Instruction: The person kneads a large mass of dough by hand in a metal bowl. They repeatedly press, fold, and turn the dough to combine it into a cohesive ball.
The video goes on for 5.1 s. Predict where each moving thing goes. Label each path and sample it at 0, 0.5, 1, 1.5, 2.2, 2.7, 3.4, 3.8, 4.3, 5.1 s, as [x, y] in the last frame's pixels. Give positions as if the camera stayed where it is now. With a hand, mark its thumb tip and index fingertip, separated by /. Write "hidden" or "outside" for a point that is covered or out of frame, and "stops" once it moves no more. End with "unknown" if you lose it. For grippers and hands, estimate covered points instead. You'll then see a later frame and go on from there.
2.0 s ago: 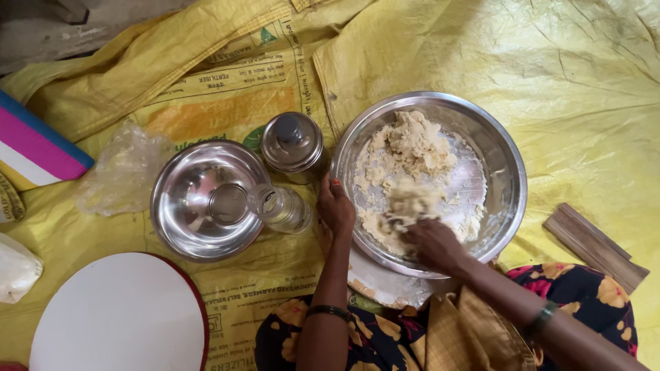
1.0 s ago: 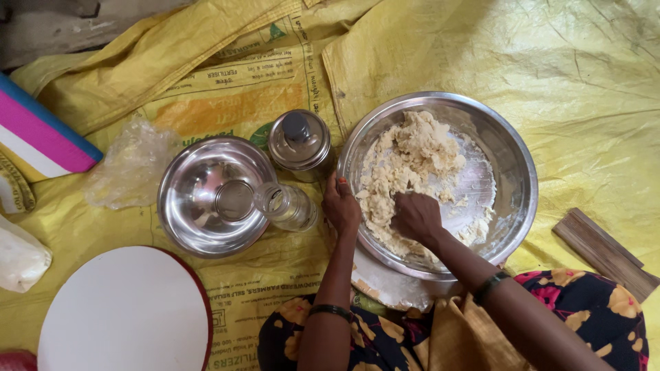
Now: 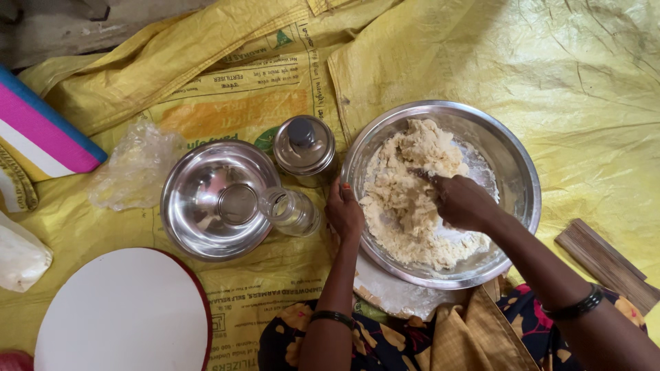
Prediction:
pale wheat dough: [418, 189] [413, 183] [412, 185] [415, 184] [418, 188] [416, 188] [416, 195] [415, 207] stops
right hand: [439, 202]/[429, 183] [389, 239]/[402, 240] [383, 189]/[379, 171] [410, 233]/[403, 232] [443, 218]/[412, 201] [441, 204]/[430, 199] [416, 168]/[418, 135] [424, 224]/[437, 228] [412, 204]/[401, 189] [405, 216]/[420, 207]

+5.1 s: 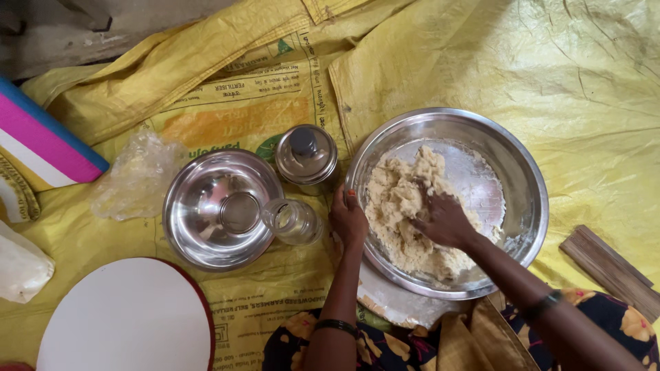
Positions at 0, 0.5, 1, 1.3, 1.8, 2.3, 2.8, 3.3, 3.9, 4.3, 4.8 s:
pale wheat dough: [416, 213] [419, 212] [422, 225] [423, 226] [421, 228] [420, 221] [418, 214] [432, 218] [423, 219] [422, 217] [423, 211]
right hand: [409, 221]/[425, 212] [435, 159]/[435, 149] [373, 231]/[371, 207] [384, 201]/[386, 203] [429, 248]/[444, 251] [406, 208]/[395, 197] [406, 186]/[406, 164] [457, 206]/[458, 199] [430, 235]/[423, 220] [407, 198]/[395, 189] [419, 190]/[422, 157]

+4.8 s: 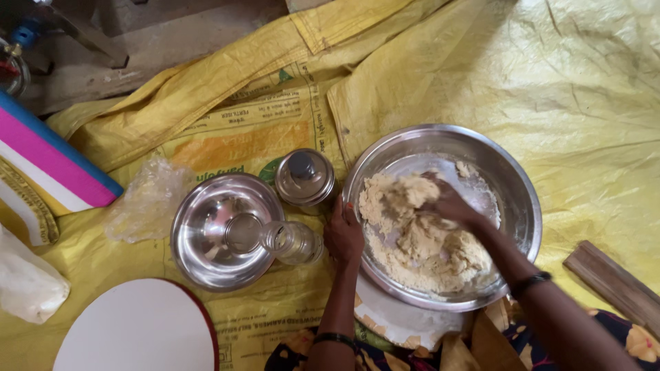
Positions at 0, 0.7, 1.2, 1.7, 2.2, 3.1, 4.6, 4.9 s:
right hand: [415, 208]/[419, 176] [428, 248]/[421, 239] [405, 205]/[388, 187] [456, 218]/[449, 201] [432, 261]/[446, 252] [414, 214]/[425, 178] [411, 196]/[423, 178] [460, 198]/[442, 195]

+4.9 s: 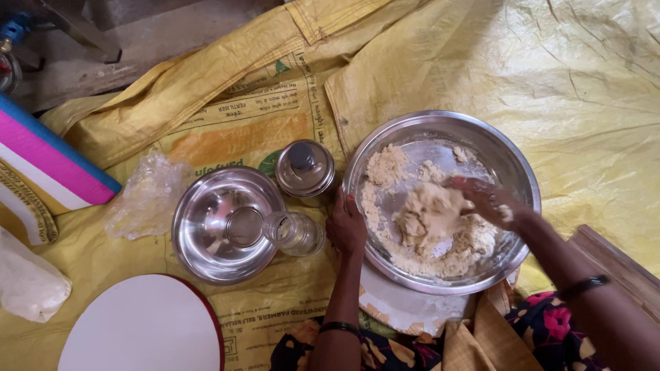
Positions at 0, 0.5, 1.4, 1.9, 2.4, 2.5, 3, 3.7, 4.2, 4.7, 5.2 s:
pale wheat dough: [431, 218] [426, 226] [421, 210] [431, 222] [421, 220] [419, 216] [425, 214] [419, 222] [411, 207] [418, 211] [413, 215]
right hand: [460, 187]/[442, 185] [409, 253]/[415, 244] [426, 176]/[424, 169] [427, 238]/[435, 196] [385, 233]/[384, 218] [383, 225]/[385, 209] [443, 200]/[434, 186] [417, 244]/[408, 235] [403, 192]/[400, 184] [412, 249]/[409, 216] [404, 180]/[412, 235]

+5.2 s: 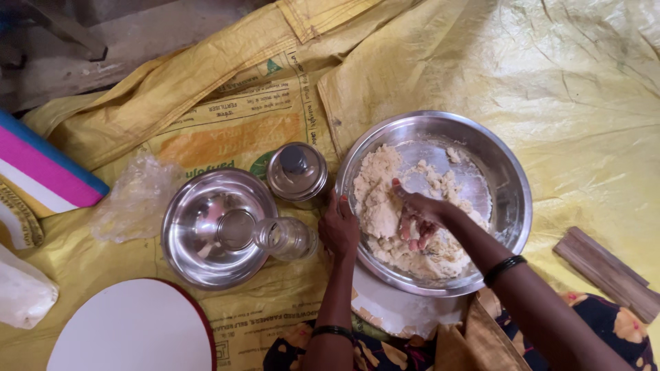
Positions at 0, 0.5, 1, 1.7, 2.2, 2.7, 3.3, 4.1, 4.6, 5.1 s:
right hand: [400, 182]/[408, 237] [388, 198]/[397, 225] [402, 225]/[397, 229] [419, 214]/[415, 198] [419, 195]/[415, 192] [416, 203]/[417, 195] [425, 192]/[406, 205] [417, 210]/[410, 190] [431, 187]/[413, 184] [424, 205]/[417, 197]

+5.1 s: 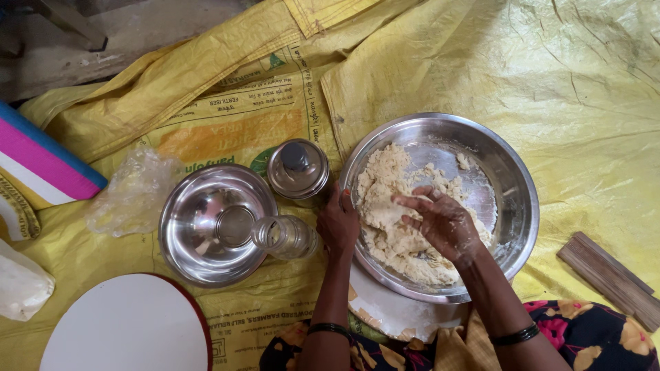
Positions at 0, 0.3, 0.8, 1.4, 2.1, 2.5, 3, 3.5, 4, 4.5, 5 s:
pale wheat dough: [408, 216] [409, 216] [409, 216] [410, 217] [410, 216] [410, 216] [413, 217] [414, 221] [422, 227] [419, 222] [421, 211]
right hand: [428, 205]/[422, 196] [435, 193]/[427, 197] [418, 206]/[420, 198] [418, 202]/[417, 195] [426, 189]/[423, 194] [435, 182]/[423, 203] [387, 171]/[394, 167] [387, 239]/[392, 203] [421, 265]/[401, 228] [391, 240]/[382, 213] [426, 192]/[423, 172]

